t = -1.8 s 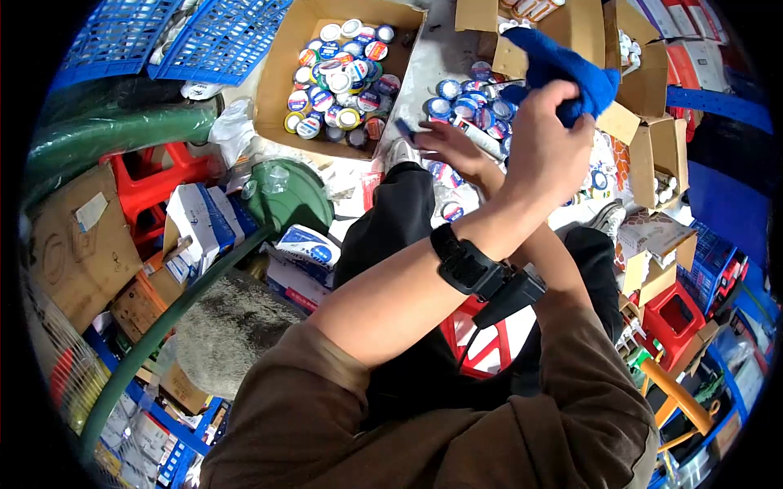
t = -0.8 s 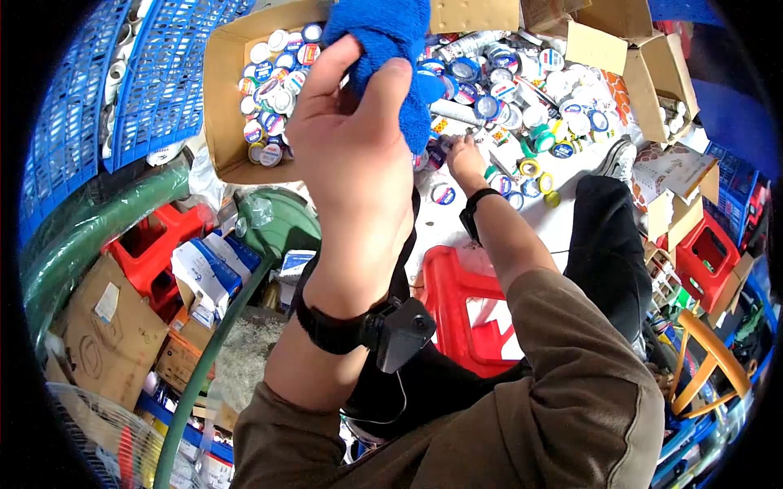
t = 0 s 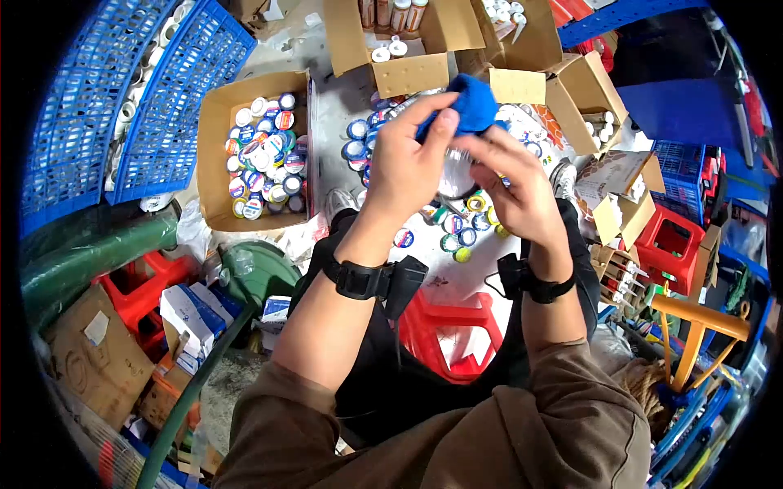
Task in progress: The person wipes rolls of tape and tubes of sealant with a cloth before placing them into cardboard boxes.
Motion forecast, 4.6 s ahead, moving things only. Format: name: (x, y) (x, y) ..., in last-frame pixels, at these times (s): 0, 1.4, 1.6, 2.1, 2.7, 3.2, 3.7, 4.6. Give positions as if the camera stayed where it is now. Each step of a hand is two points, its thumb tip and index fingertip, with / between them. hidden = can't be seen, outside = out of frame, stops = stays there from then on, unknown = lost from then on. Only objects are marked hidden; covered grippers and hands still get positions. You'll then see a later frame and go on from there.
blue cloth: (471, 105) (492, 91) (481, 75) (502, 132) (355, 186) (456, 128) (491, 144) (464, 160)
black tape roll with red and blue label: (455, 171) (476, 128) (475, 132) (432, 118) (333, 147) hidden hidden hidden
left hand: (454, 110)/(453, 96) (435, 99)/(486, 72) (447, 123)/(492, 84) (385, 83)/(461, 72) (417, 105)/(382, 93) (444, 158)/(418, 110) (458, 107)/(435, 106) (462, 126)/(463, 125)
right hand: (477, 170)/(459, 141) (529, 148)/(486, 70) (505, 123)/(489, 71) (501, 153)/(508, 126) (341, 152)/(346, 148) (491, 112)/(458, 102) (544, 140)/(548, 139) (496, 165)/(499, 163)

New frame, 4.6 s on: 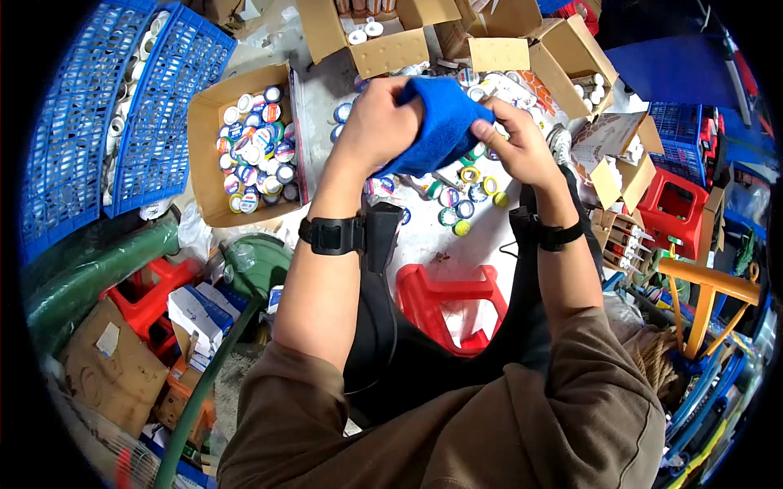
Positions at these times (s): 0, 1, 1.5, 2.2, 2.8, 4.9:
blue cloth: (438, 122) (489, 123) (483, 110) (490, 83) (518, 64) (441, 92)
yellow tape roll: (489, 186) (489, 186) (489, 186) (504, 152) (531, 104) (327, 157)
left hand: (429, 88)/(432, 88) (482, 167)/(466, 105) (494, 109)/(475, 101) (494, 89)/(479, 104) (497, 72)/(525, 76) (401, 62)/(426, 54)
right hand: (471, 124)/(476, 123) (506, 123)/(525, 114) (500, 155)/(510, 148) (500, 155)/(501, 150) (500, 130)/(521, 83) (330, 161)/(336, 148)

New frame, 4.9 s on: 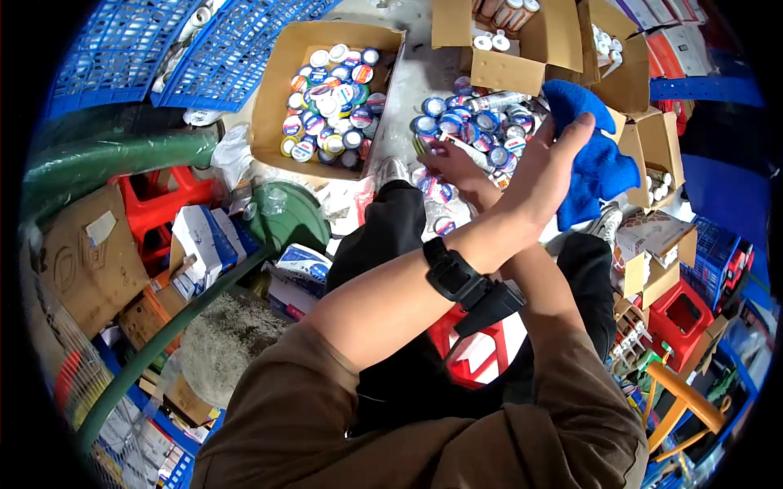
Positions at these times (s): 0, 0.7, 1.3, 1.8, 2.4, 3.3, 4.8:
blue cloth: (592, 156) (616, 162) (569, 141) (584, 155) (624, 166) (644, 186) (569, 132)
thick yellow tape roll: hidden hidden (538, 249) (533, 249) (593, 172) (593, 183) hidden
left hand: (583, 115)/(586, 111) (614, 141)/(622, 136) (575, 99)/(565, 97) (587, 124)/(585, 126) (631, 185)/(615, 161) (636, 187)/(643, 173) (538, 93)/(558, 100)
right hand: (422, 152)/(428, 140) (498, 192)/(508, 180) (525, 244)/(531, 246) (535, 251)/(548, 242) (629, 189)/(635, 167) (619, 206)/(645, 179) (491, 149)/(487, 136)

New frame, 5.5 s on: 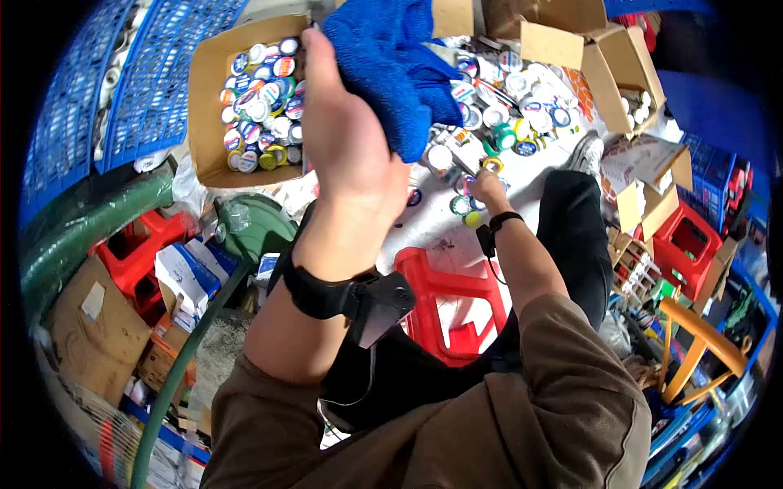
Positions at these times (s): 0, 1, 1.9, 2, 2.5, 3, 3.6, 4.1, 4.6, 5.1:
blue cloth: (389, 67) (537, 76) (597, 107) (602, 111) (582, 125) (575, 154) (549, 120) (517, 90) (523, 107) (510, 86)
clear yellowish tape roll: (492, 165) (534, 124) (614, 141) (598, 137) (557, 134) (567, 117) (325, 155) (279, 158) stops
blue tape roll: (501, 186) (501, 186) (501, 186) (501, 186) (501, 186) (501, 186) (501, 186) (501, 186) (500, 183) (534, 148)
left hand: (308, 36)/(388, 4) (522, 49)/(512, 28) (590, 78)/(597, 78) (596, 87)/(606, 87) (578, 87)/(593, 100) (571, 99)/(579, 112) (559, 114)/(553, 101) (517, 70)/(511, 63) (516, 90)/(511, 73) (509, 92)/(504, 73)
right hand: (468, 178)/(478, 173) (553, 139)/(545, 112) (635, 175)/(632, 110) (613, 168)/(630, 114) (575, 166)/(598, 117) (581, 139)/(602, 110) (339, 171)/(338, 140) (453, 180)/(456, 172) (490, 183)/(509, 180) (528, 151)/(537, 153)

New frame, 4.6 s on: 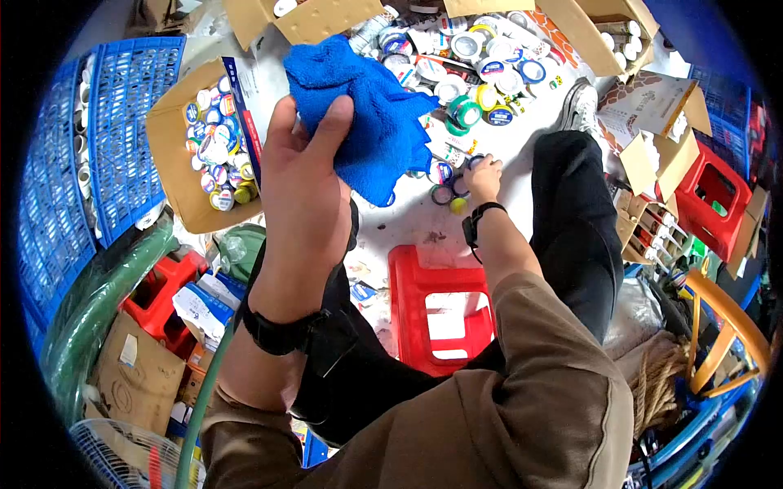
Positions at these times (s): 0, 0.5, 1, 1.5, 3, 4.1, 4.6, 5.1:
blue cloth: (365, 116) (364, 84) (535, 87) (497, 69) (499, 70) (490, 122) (563, 94) (611, 101)
blue tape roll: (477, 163) (501, 118) (493, 124) (469, 143) (509, 108) (440, 157) (220, 163) hidden
left hand: (336, 102)/(336, 77) (361, 93)/(354, 69) (532, 173)/(525, 87) (428, 54)/(485, 55) (505, 117)/(488, 71) (406, 86)/(433, 114) (241, 162)/(223, 151) (414, 160)/(396, 135)
right hand: (465, 166)/(488, 157) (492, 124)/(507, 123) (544, 92)/(512, 54) (481, 181)/(484, 94) (505, 136)/(500, 77) (504, 94)/(464, 95) (591, 95)/(534, 62) (648, 105)/(598, 62)

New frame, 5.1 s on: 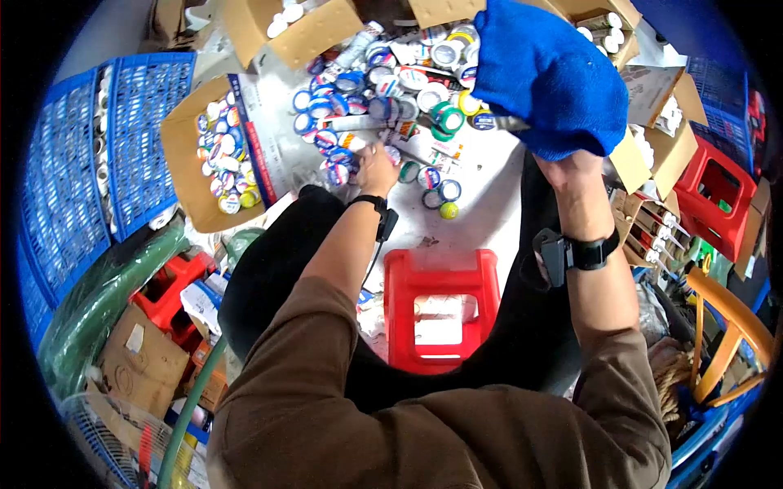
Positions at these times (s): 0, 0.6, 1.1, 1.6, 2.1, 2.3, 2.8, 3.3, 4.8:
blue cloth: (551, 79) (525, 83) (450, 153) (472, 126) (471, 147) (476, 150) (419, 141) hidden (445, 155)
blue tape roll with red and blue label: (388, 155) (406, 126) (413, 168) (447, 136) (448, 119) (372, 120) (279, 132) hidden hidden
left hand: (399, 165)/(381, 142) (421, 140)/(393, 112) (448, 204)/(427, 142) (457, 161)/(444, 125) (450, 110)/(463, 74) (487, 166)/(453, 83) (280, 138)/(276, 115) (275, 174)/(273, 158) (412, 147)/(445, 135)
right hand: (588, 75)/(536, 45) (574, 69)/(524, 52) (471, 98)/(426, 105) (492, 76)/(450, 92) (511, 87)/(434, 73) (488, 90)/(433, 89) (441, 77)/(373, 90) unknown

